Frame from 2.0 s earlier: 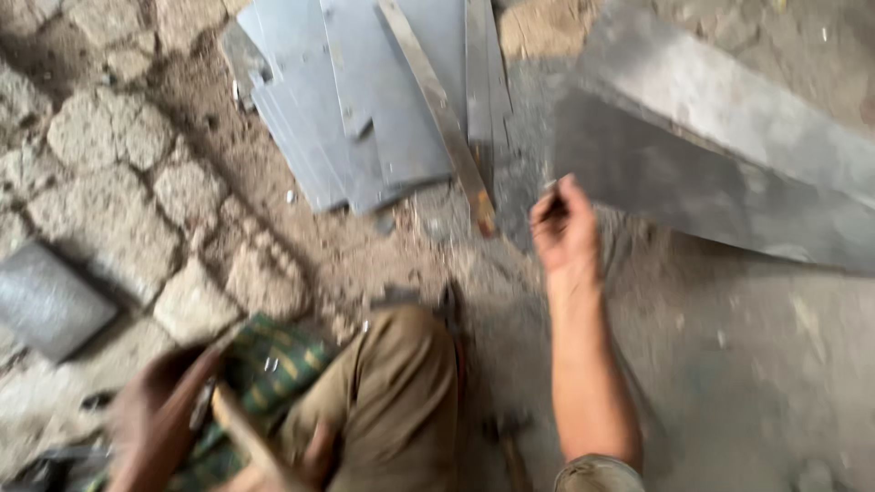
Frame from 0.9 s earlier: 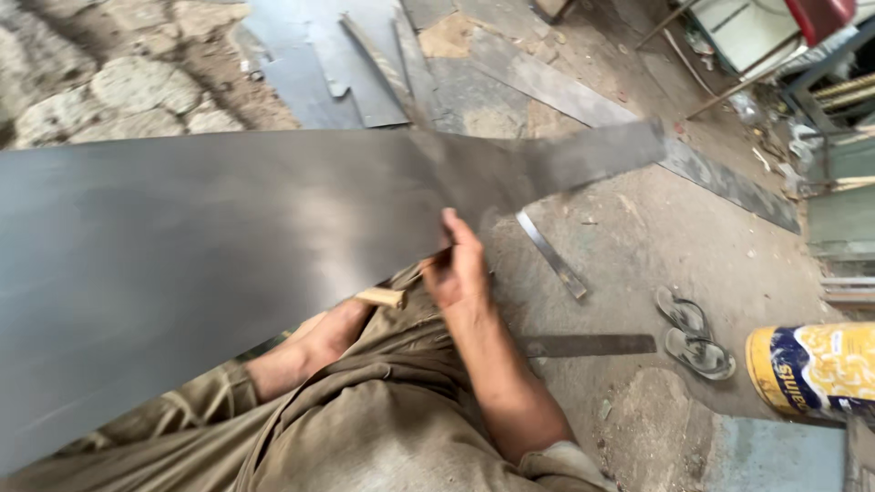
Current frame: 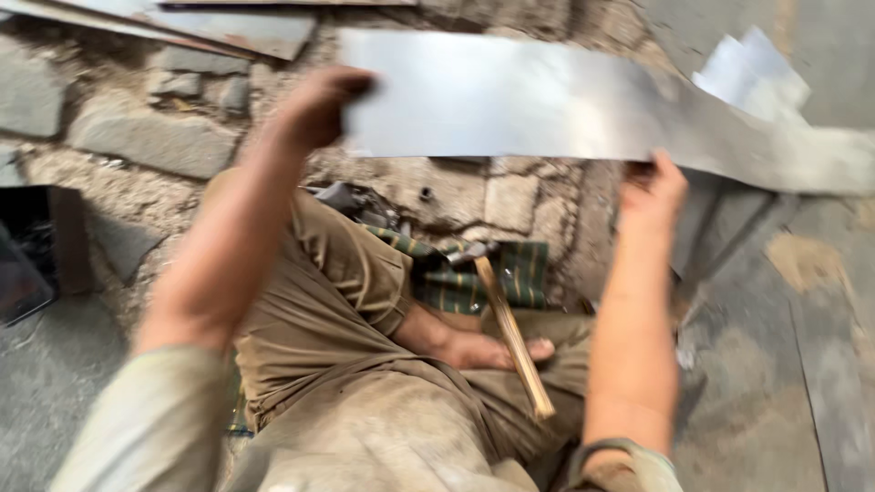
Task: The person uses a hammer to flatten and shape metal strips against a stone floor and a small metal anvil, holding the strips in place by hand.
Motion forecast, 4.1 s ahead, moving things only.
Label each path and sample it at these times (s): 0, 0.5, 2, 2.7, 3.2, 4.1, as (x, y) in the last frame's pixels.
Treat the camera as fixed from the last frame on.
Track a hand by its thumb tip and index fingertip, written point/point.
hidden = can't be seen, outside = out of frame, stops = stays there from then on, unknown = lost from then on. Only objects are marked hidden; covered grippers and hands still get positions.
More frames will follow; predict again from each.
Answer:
long metal sheet: (615, 109) (580, 79) (582, 83) (635, 71) stops
wooden-handled ball-peen hammer: (509, 325) (509, 325) (483, 307) (480, 305) (474, 317) (589, 126)
dark wedge-shaped metal block: (338, 198) (338, 198) (338, 198) (313, 202) (296, 205) (439, 85)
left hand: (368, 93)/(374, 93) (342, 128)/(344, 126) (362, 121)/(358, 123) (325, 112)/(320, 129) (303, 217)/(264, 188) (442, 116)/(438, 66)
right hand: (659, 143)/(654, 144) (504, 225)/(503, 211) (469, 297)/(491, 269) (471, 297)/(487, 269) (465, 285)/(464, 282) (569, 213)/(578, 188)

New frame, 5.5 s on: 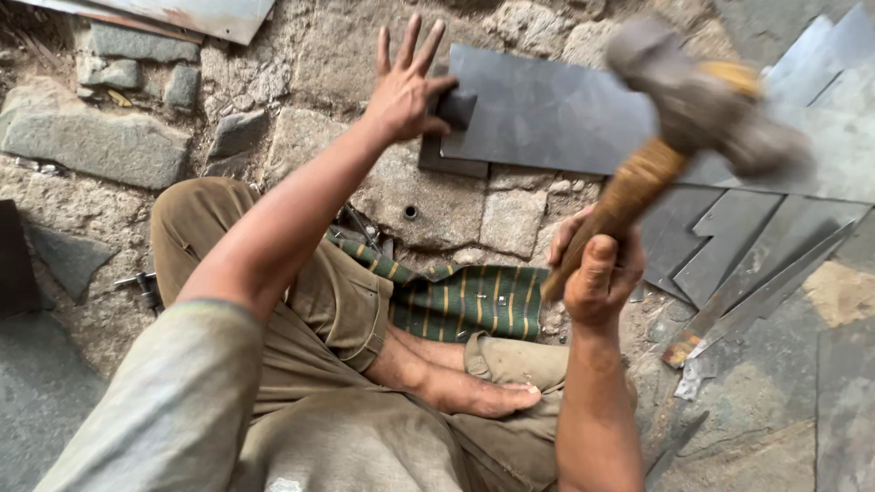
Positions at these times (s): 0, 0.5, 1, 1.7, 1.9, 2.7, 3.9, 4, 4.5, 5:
long metal sheet: (677, 134) (677, 134) (677, 134) (677, 134) (677, 134) (741, 157) (631, 149) (634, 152) (646, 150) (607, 135)
wooden-handled ball-peen hammer: (645, 171) (569, 181) (476, 180) (476, 180) (481, 209) (536, 364) stops
dark wedge-shaped metal block: (455, 109) (447, 126) (445, 134) (433, 135) (418, 141) (232, 167) stops
left hand: (446, 131)/(449, 78) (442, 152)/(442, 105) (445, 153)/(445, 109) (423, 154)/(425, 107) (401, 158)/(401, 116) (445, 140)/(428, 136) (368, 118)/(361, 120) (365, 111)/(358, 115) (368, 119)/(370, 118) (346, 97)/(347, 106)
right hand: (596, 248)/(575, 225) (549, 230)/(533, 216) (494, 206)/(498, 219) (480, 199)/(482, 207) (482, 203)/(482, 218) (608, 170)/(587, 180) (538, 160)/(534, 166) (539, 161)/(534, 167) (541, 160)/(536, 166) (545, 147)/(540, 154)

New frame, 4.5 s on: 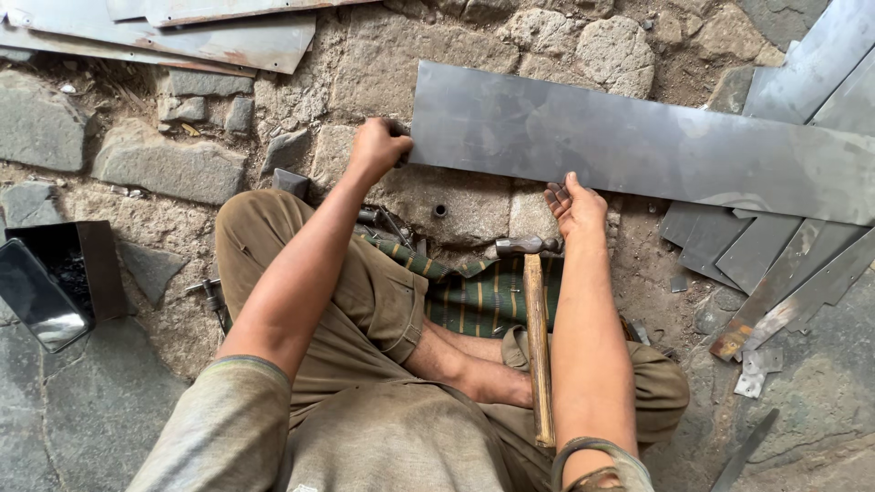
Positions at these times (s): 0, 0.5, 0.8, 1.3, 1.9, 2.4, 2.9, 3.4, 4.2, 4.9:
long metal sheet: (649, 148) (614, 136) (621, 143) (644, 154) (628, 137) (628, 137) (628, 137) (628, 137) (628, 145) (618, 117)
wooden-handled ball-peen hammer: (537, 331) (537, 331) (537, 331) (537, 331) (497, 292) (532, 207) (514, 133) (580, 157) (517, 308) (522, 306)
thick dark metal punch: (364, 216) (364, 216) (364, 216) (357, 170) (440, 67) (451, 61) (453, 61) (446, 72) (406, 150) (438, 98)
left hand: (405, 142)/(408, 142) (386, 125)/(388, 132) (355, 187)/(349, 180) (362, 177)/(356, 173) (459, 71)/(445, 64) (474, 77)/(458, 57) (475, 75)/(459, 57) (469, 84)/(449, 71) (414, 170)/(404, 168) (449, 93)/(428, 84)
right hand: (572, 175)/(568, 180) (577, 162)/(572, 169) (587, 166)/(582, 173) (568, 173)/(565, 179) (501, 327)/(502, 325) (560, 270)/(546, 266) (537, 181)/(525, 192) (584, 244)/(568, 232) (536, 301)/(510, 321) (536, 308)/(513, 323)

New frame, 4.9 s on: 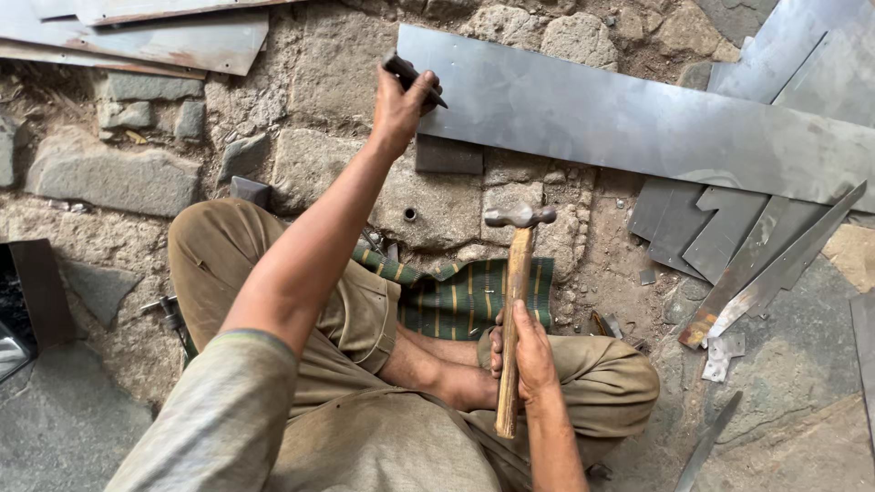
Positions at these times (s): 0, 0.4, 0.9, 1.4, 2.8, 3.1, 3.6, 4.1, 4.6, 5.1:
long metal sheet: (649, 126) (649, 126) (649, 126) (649, 126) (649, 126) (649, 126) (649, 126) (649, 126) (645, 144) (613, 149)
wooden-handled ball-peen hammer: (514, 307) (555, 267) (519, 171) (582, 238) (570, 291) (570, 291) (570, 291) (568, 302) (577, 301) (577, 290)
thick dark metal punch: (413, 79) (420, 76) (441, 79) (423, 94) (300, 202) stops
thin steel punch: hidden hidden hidden hidden hidden (376, 211) (380, 214) (369, 205) (386, 98) (384, 127)
short metal tube: (410, 215) (410, 215) (410, 215) (410, 215) (410, 215) (419, 169) stops
left hand: (425, 73)/(401, 62) (435, 75)/(417, 64) (456, 85)/(446, 71) (433, 99)/(420, 90) (380, 233)/(371, 229) (373, 234)/(369, 227) (379, 230)/(366, 237) (358, 218)/(349, 199) (403, 127)/(398, 126) (399, 151)/(394, 147)
right hand: (522, 301)/(500, 316) (561, 284)/(533, 288) (522, 196)/(509, 213) (574, 281)/(547, 275) (407, 200)/(432, 168) (412, 174)/(429, 166) (547, 233)/(570, 219) (548, 294)/(576, 277) (554, 294)/(582, 278) (554, 279)/(580, 269)

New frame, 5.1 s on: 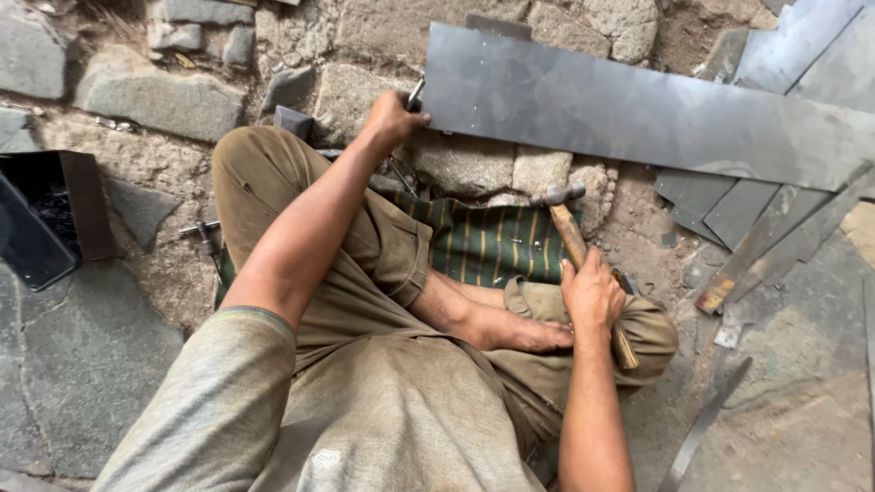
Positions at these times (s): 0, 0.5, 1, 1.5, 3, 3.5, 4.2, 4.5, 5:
long metal sheet: (656, 120) (661, 120) (669, 121) (661, 120) (661, 113) (683, 133) (662, 117) (634, 123) (622, 111)
wooden-handled ball-peen hammer: (588, 273) (586, 273) (585, 272) (608, 245) (541, 209) (714, 323) (518, 269) (511, 268) (510, 266)
thin steel punch: (414, 94) (415, 98) (415, 96) (428, 95) (403, 99) (427, 93) (355, 88) (311, 92) (332, 88)
left hand: (426, 120)/(422, 117) (428, 121)/(420, 116) (425, 122)/(419, 116) (437, 98)/(427, 90) (416, 113)/(409, 112) (443, 106)/(436, 101) (375, 107)/(367, 101) (325, 114)/(317, 115) (348, 92)/(341, 84)
right hand: (565, 262)/(592, 255) (565, 262)/(591, 257) (565, 264)/(592, 257) (585, 279)/(574, 273) (528, 248)/(523, 251) (597, 267)/(587, 223) (524, 261)/(505, 282) (520, 260)/(499, 282) (517, 261)/(498, 282)

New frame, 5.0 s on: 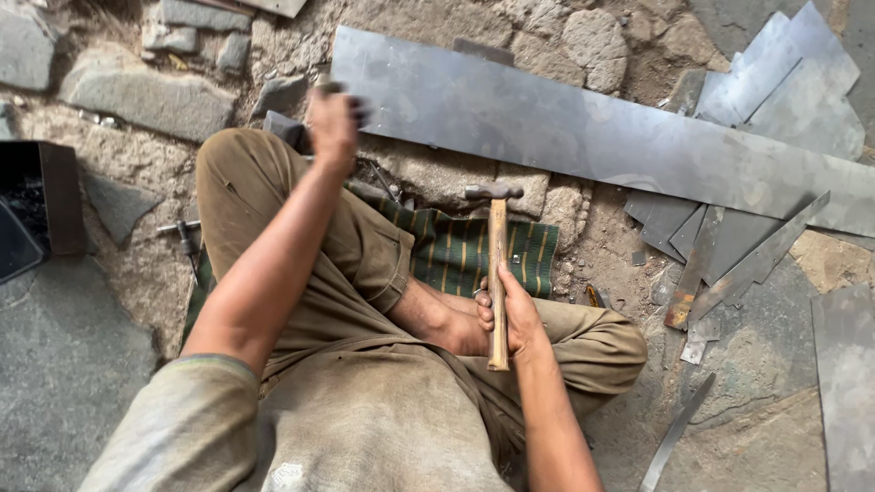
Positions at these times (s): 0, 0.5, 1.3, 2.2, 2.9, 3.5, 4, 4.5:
long metal sheet: (608, 139) (608, 139) (608, 139) (621, 114) (554, 114) (551, 127) (525, 102) (549, 99)
wooden-handled ball-peen hammer: (498, 271) (543, 228) (548, 202) (515, 171) (486, 261) stops
thin steel punch: (332, 93) (421, 112) (409, 98) (402, 100) (297, 81) hidden hidden (309, 66)
left hand: (348, 98)/(341, 90) (428, 106)/(420, 105) (418, 107)/(420, 104) (426, 91)/(421, 103) (323, 73)/(320, 85) (325, 51)/(321, 61) (390, 53)/(379, 59) (332, 55)/(332, 64)
right hand: (506, 264)/(488, 285) (538, 273)/(521, 274) (540, 252)/(532, 257) (514, 209)/(511, 223) (588, 155)/(575, 160) (565, 167)/(559, 172) (577, 156)/(574, 158) (424, 128)/(444, 124)

